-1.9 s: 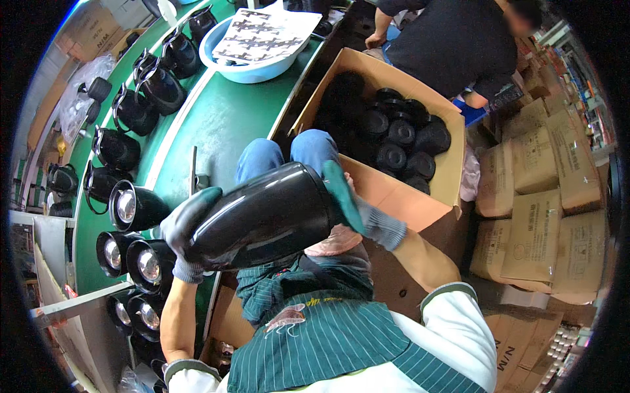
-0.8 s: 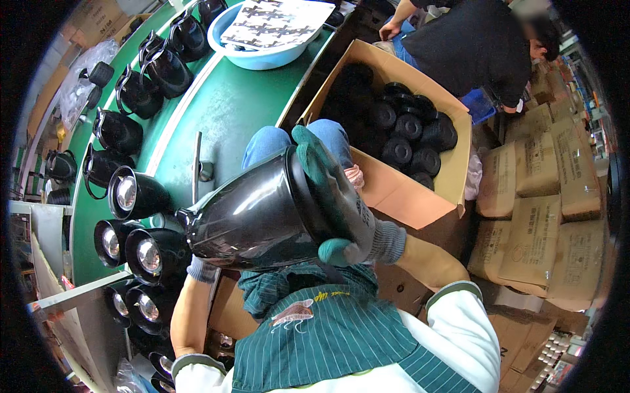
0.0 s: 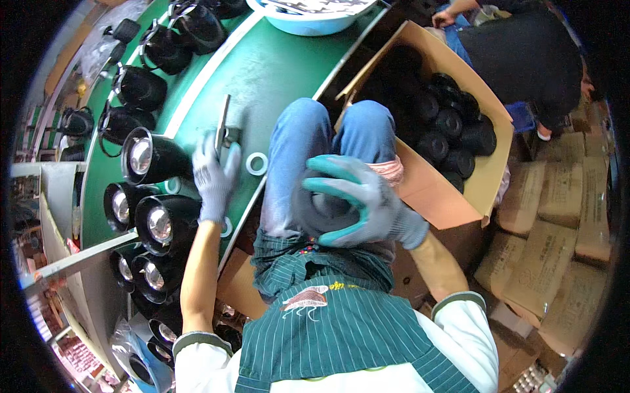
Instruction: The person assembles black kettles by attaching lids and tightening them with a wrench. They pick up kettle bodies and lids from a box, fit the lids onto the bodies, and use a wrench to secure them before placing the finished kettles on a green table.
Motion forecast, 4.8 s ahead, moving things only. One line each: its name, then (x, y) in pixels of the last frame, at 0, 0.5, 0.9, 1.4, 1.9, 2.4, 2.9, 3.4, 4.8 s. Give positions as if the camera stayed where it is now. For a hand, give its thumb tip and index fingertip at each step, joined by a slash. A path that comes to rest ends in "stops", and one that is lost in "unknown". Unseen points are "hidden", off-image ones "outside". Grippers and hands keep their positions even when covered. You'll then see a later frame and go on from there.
black kettle: (320, 218) (328, 218) (328, 218) (328, 218) (328, 218) (367, 168) (345, 151) (46, 146) (113, 152)
black kettle: (153, 157) (153, 157) (153, 157) (153, 157) (153, 157) (153, 157) (153, 157) (153, 157) (300, 157)
metal T-handle wrench: (225, 130) (333, 166) (342, 186) (334, 194) (262, 102) (224, 128) stops
round black lid: (323, 201) (333, 197) (339, 210) (323, 204) (323, 202) hidden hidden hidden hidden
left hand: (234, 149)/(212, 132) (315, 205)/(323, 156) (328, 195)/(321, 163) (410, 147)/(422, 148) (210, 86)/(246, 93) (233, 142)/(213, 121) (332, 231)/(304, 185) (49, 143)/(34, 165) (255, 195)/(258, 172)
right hand: (329, 236)/(313, 178) (406, 138)/(358, 115) (373, 146)/(346, 145) (276, 300)/(290, 274) (336, 245)/(354, 170) (442, 161)/(404, 142) (403, 147)/(356, 127) (321, 150)/(283, 161) (370, 214)/(390, 133)

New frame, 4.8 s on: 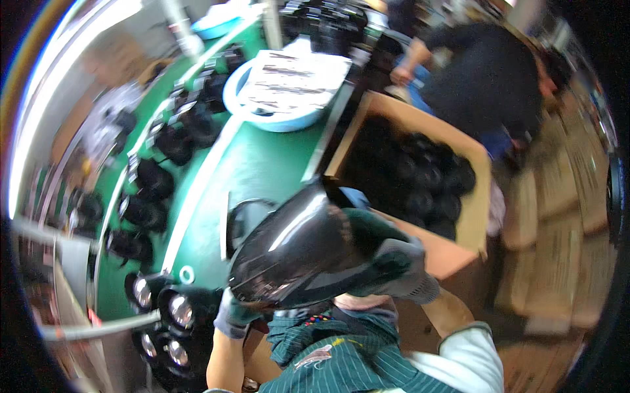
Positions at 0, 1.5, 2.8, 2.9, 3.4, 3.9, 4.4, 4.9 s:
black kettle: (293, 251) (272, 267) (289, 300) (294, 297) (306, 294) (293, 288) (288, 285) (307, 275)
round black lid: hidden (388, 174) (342, 278) (348, 267) (362, 262) (357, 268) (347, 267) hidden
left hand: (262, 285)/(262, 265) (268, 265)/(270, 254) (254, 302)/(238, 280) (259, 300)/(243, 279) (252, 296)/(245, 279) (251, 292)/(250, 273) (247, 290)/(254, 277) (279, 290)/(264, 247)
right hand: (350, 289)/(353, 226) (380, 189)/(397, 156) (348, 314)/(317, 231) (336, 284)/(321, 227) (355, 252)/(333, 221) (357, 309)/(339, 241) (345, 305)/(333, 246) (340, 265)/(332, 237)

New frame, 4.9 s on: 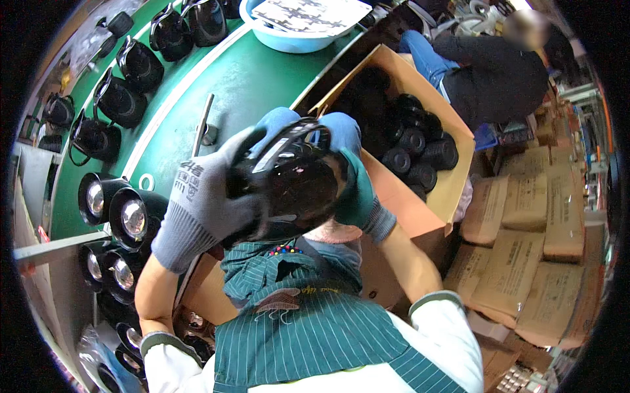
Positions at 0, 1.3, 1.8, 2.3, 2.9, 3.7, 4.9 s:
black kettle: (290, 182) (310, 218) (330, 194) (327, 174) (290, 225) (285, 227) (285, 227)
metal T-handle wrench: (206, 130) (206, 130) (206, 130) (206, 130) (204, 123) (308, 187) (300, 161)
round black lid: hidden hidden hidden hidden (294, 196) (314, 209) (279, 193)
left hand: (260, 188)/(254, 134) (312, 288)/(306, 229) (291, 203)/(287, 137) (295, 246)/(328, 231) (213, 137)/(195, 122) (303, 207)/(295, 173) (309, 147)/(297, 116)
right hand: (321, 185)/(318, 155) (315, 203)/(309, 177) (399, 156)/(363, 134) (388, 119)/(344, 122) (320, 183)/(311, 162) (331, 145)/(309, 136) (260, 252)/(266, 233)

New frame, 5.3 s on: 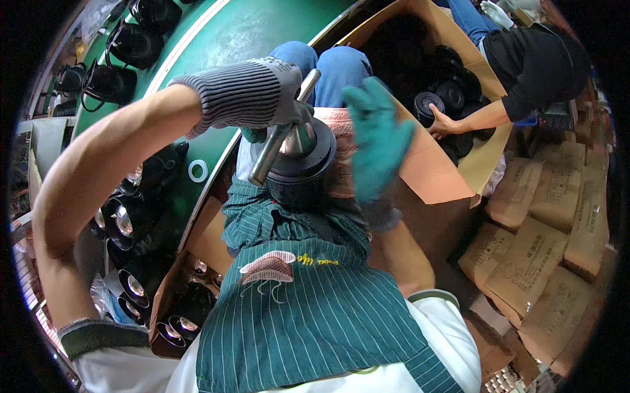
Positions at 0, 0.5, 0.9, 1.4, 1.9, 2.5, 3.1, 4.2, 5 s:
black kettle: (298, 177) (298, 177) (298, 177) (298, 177) (298, 177) (298, 177) (285, 158) (299, 125) (100, 114)
metal T-handle wrench: (289, 130) (302, 102) (307, 110) (301, 127) (299, 121) (291, 142) (218, 59) (221, 64) (221, 64)
round black lid: (298, 153) (314, 148) (310, 154) (296, 154) (298, 169) (275, 174) (294, 142) hidden hidden
left hand: (308, 119)/(277, 109) (315, 128)/(282, 90) (313, 149)/(303, 106) (288, 155)/(309, 108) (317, 159)/(314, 127) (289, 155)/(313, 138) (229, 65)/(220, 59) (256, 186)/(244, 106) (90, 109)/(81, 117)
right hand: (406, 119)/(363, 87) (349, 65)/(321, 63) (338, 80)/(324, 75) (364, 123)/(342, 133) (342, 188)/(351, 174) (288, 239)/(283, 227) (278, 192)/(311, 120) (365, 123)/(357, 109) (362, 97)/(327, 96)

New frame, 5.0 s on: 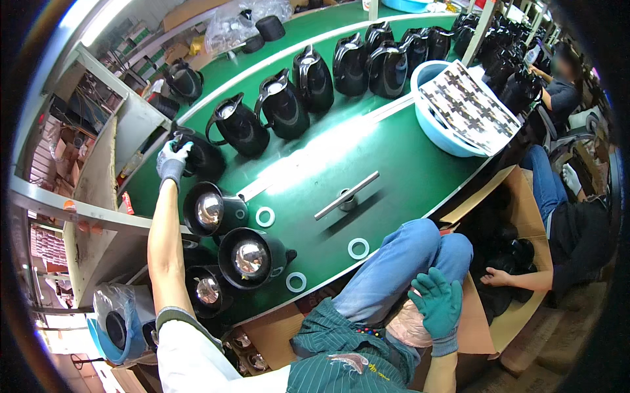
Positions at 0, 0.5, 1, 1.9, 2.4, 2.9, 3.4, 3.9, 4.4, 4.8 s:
black kettle: (197, 154) (210, 153) stops
black kettle: (214, 209) (216, 206) (234, 186) (454, 315) (376, 285) (373, 277) (395, 278) (385, 322) (387, 322) (392, 321)
round black lid: hidden hidden hidden hidden hidden hidden (494, 284) (435, 346) (445, 356) (446, 353)
left hand: (190, 144)/(175, 141) (196, 198)/(197, 190) (190, 154)/(182, 133) (395, 301)/(408, 279) (372, 272)/(373, 254) (348, 266)/(358, 260) (357, 247)/(385, 257) (353, 271)/(377, 282) (364, 297)/(382, 300) (369, 294)/(388, 295)
right hand: (455, 283)/(430, 272) (440, 275)/(421, 265) (362, 310)/(379, 267) (449, 371)/(469, 360) (502, 278)/(502, 264) (451, 296)/(475, 279) (469, 320)/(507, 254) (408, 378)/(447, 334) (413, 389)/(467, 342) (410, 389)/(463, 336)

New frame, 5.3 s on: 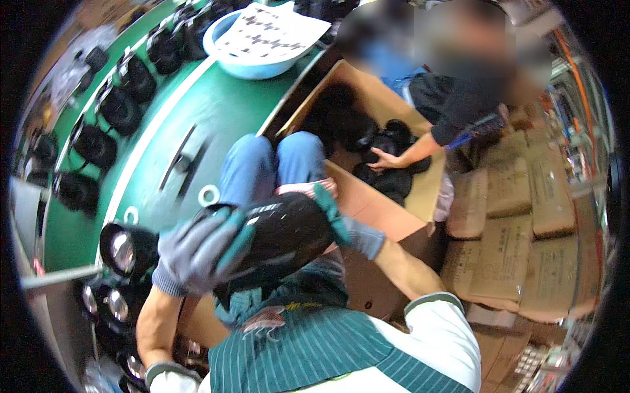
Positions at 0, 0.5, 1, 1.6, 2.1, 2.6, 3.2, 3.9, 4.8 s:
black kettle: (266, 241) (247, 212) (256, 202) (267, 218) (234, 214) (274, 208) (319, 199) (312, 215) (271, 215)
round black lid: (327, 216) (310, 196) (337, 198) (355, 213) (293, 190) hidden hidden hidden (268, 202)
left hand: (232, 247)/(236, 225) (220, 194)/(218, 184) (224, 162)/(216, 144) (246, 174)/(234, 148) (201, 214)/(190, 191) (236, 218)/(221, 157) (311, 282)/(293, 227) (284, 257)/(269, 239) (189, 165)/(170, 154)
right hand: (310, 218)/(290, 187) (295, 248)/(309, 166) (321, 228)/(331, 161) (347, 238)/(357, 173) (282, 192)/(285, 175) (327, 187)/(315, 164) (331, 203)/(323, 178) (326, 211)/(312, 184) (259, 226)/(272, 160)

